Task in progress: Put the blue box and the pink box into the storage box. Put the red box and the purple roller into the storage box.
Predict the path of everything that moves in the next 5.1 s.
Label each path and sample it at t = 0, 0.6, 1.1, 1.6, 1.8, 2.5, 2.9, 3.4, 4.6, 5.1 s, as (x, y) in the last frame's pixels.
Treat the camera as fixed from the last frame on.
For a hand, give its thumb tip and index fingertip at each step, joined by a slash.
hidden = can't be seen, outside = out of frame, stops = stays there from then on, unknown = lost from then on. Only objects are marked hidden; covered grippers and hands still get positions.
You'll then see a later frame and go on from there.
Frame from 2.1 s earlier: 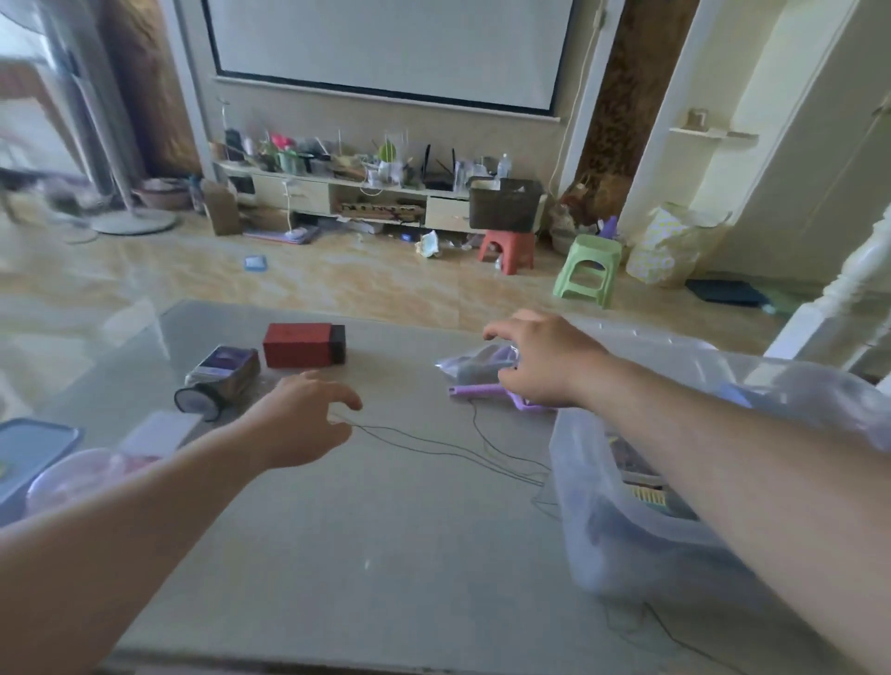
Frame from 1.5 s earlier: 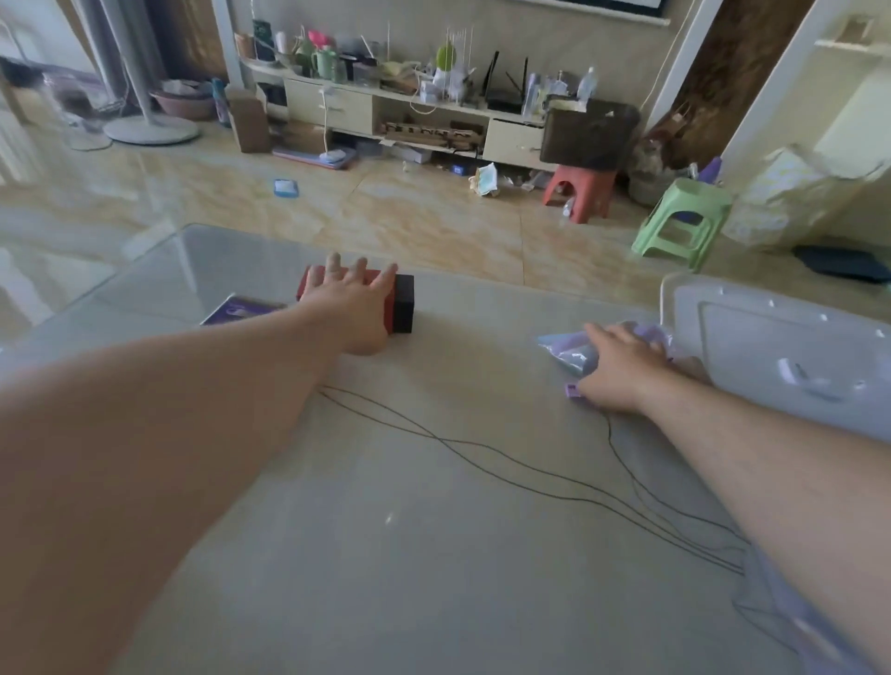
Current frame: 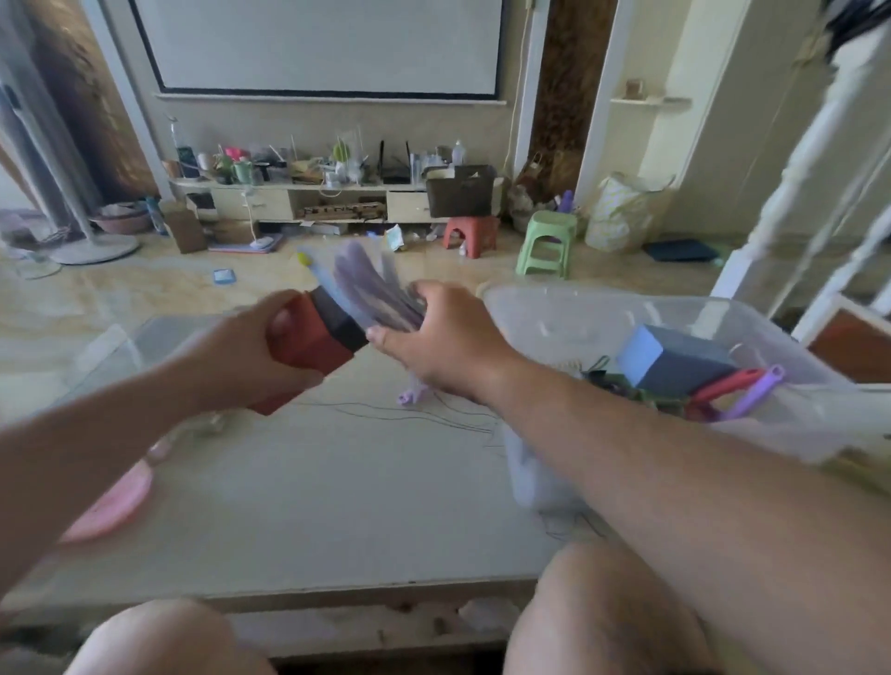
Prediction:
red box with black end: (309, 342) (597, 318) (562, 346) (549, 348) stops
clear bag of lilac items: (373, 290) (636, 405) (628, 412) (638, 415) stops
purple lint roller: (414, 397) (414, 397) (414, 397) (414, 397) (414, 397) (414, 397) (385, 397) (386, 418) (712, 361) (703, 424)
brown jar with purple label: (199, 373) (199, 373) (199, 373) (199, 373) (199, 373) (199, 373) (212, 373) (317, 402) (649, 327) (635, 376)
left hand: (326, 383)/(317, 305) (616, 352)/(623, 284) (568, 356)/(567, 325) (577, 377)/(584, 347) (513, 361)/(527, 326) (270, 424)/(277, 396) (230, 389)/(215, 368) (312, 429)/(316, 385) (633, 358)/(650, 304) (627, 397)/(633, 355)
right hand: (372, 330)/(405, 326) (696, 428)/(651, 413) (681, 424)/(647, 421) (683, 392)/(638, 356) (629, 361)/(598, 314) (436, 406)/(421, 395) (349, 415)/(352, 410) (377, 437)/(355, 439) (708, 367)/(700, 369) (686, 432)/(687, 423)

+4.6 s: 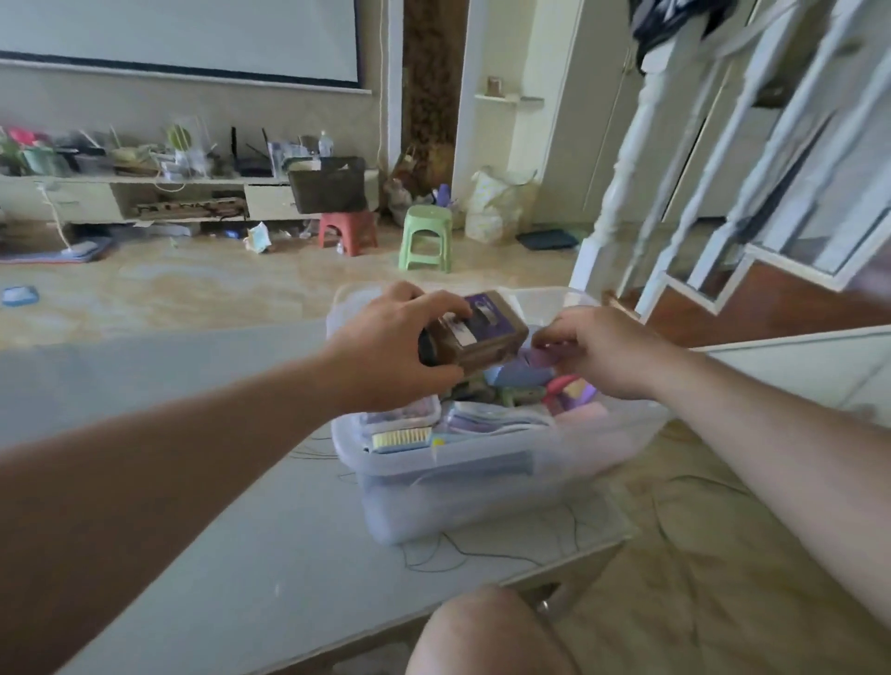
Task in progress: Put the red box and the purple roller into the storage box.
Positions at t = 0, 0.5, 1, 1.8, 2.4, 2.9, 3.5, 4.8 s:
purple lint roller: (550, 356) (555, 415) (537, 415) stops
brown jar with purple label: (476, 331) (480, 380) (492, 387) (518, 393) (499, 395) stops
small clear case: (189, 470) (189, 470) (189, 470) (189, 470) (189, 470) (191, 488) (211, 475) (460, 338)
small white box: outside outside outside outside outside outside hidden (424, 331)
left hand: (460, 369)/(473, 306) (472, 406)/(477, 358) (471, 408)/(485, 369) (474, 436)/(470, 412) (367, 360)/(385, 332) (69, 575)/(85, 541) outside (427, 357)/(435, 303)
right hand: (543, 364)/(535, 368) (534, 430)/(538, 419) (498, 389)/(500, 347) (538, 401)/(499, 379) (455, 374)/(443, 358) (159, 491)/(127, 473) (167, 497)/(171, 466) (469, 349)/(475, 320)

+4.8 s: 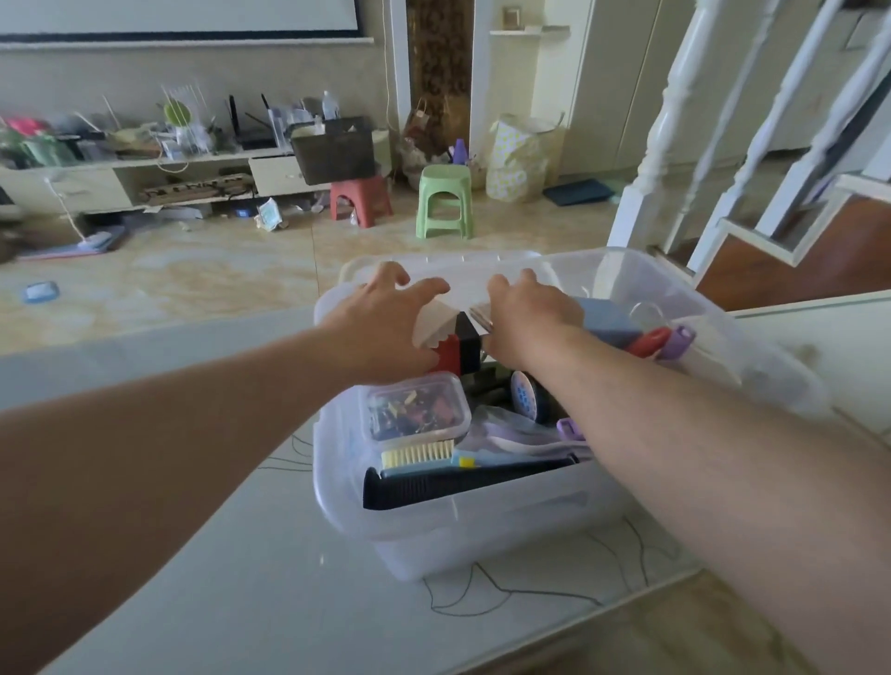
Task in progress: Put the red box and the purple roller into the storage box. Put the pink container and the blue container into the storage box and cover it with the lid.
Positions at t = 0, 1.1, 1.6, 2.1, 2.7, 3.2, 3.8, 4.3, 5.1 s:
small clear case: (483, 319) hidden hidden hidden hidden hidden (531, 359) hidden hidden
small white box: (433, 320) (419, 340) (398, 332) stops
round pink container: hidden hidden hidden outside outside (401, 312) (695, 410) (680, 397) (680, 397)
left hand: (440, 352)/(447, 281) (421, 370)/(442, 300) (83, 468)/(101, 375) outside outside (370, 386)/(354, 248) (713, 498)/(676, 363) (274, 446)/(281, 352) outside
right hand: (494, 336)/(501, 298) (473, 360)/(471, 324) (339, 340)/(330, 290) outside outside (383, 408)/(435, 180) (644, 405)/(652, 327) (448, 404)/(440, 307) outside

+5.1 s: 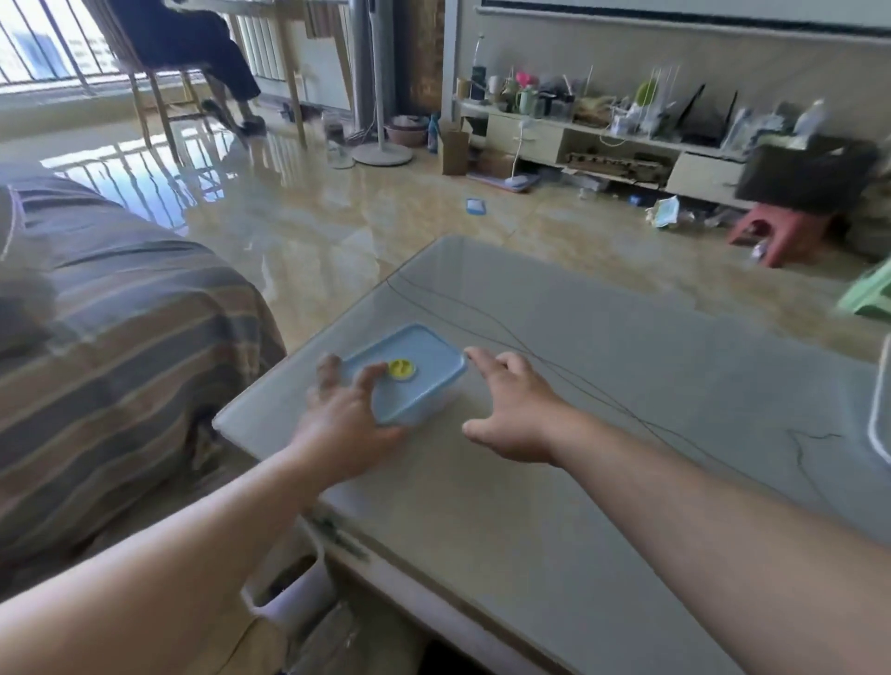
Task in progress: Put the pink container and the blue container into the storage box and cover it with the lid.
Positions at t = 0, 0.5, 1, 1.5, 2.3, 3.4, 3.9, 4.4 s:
blue-lidded container: (397, 376) (537, 439) outside outside (539, 402) stops
clear plastic storage box: hidden hidden hidden hidden outside outside (623, 426) (614, 459)
left hand: (411, 428)/(385, 363) (521, 493)/(540, 409) outside outside outside (845, 452)/(791, 445) (492, 320)/(472, 350) (809, 306)/(764, 244)
right hand: (465, 425)/(467, 346) (584, 502)/(596, 373) outside outside outside outside outside outside

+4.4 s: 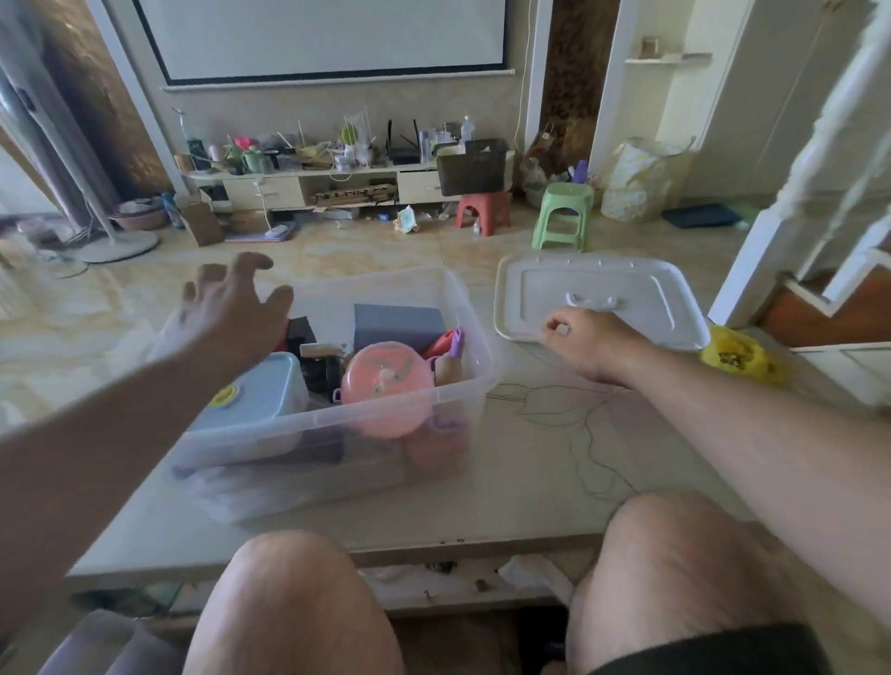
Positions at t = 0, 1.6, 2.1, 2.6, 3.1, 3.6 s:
clear plastic storage box: (334, 397) (334, 397) (334, 397) (334, 397) (361, 446) (481, 379)
storage box lid with handle: (596, 301) (570, 196) (465, 262) (345, 337) (356, 345) (476, 302)
right hand: (540, 329)/(549, 340) (766, 246)/(751, 244) unknown

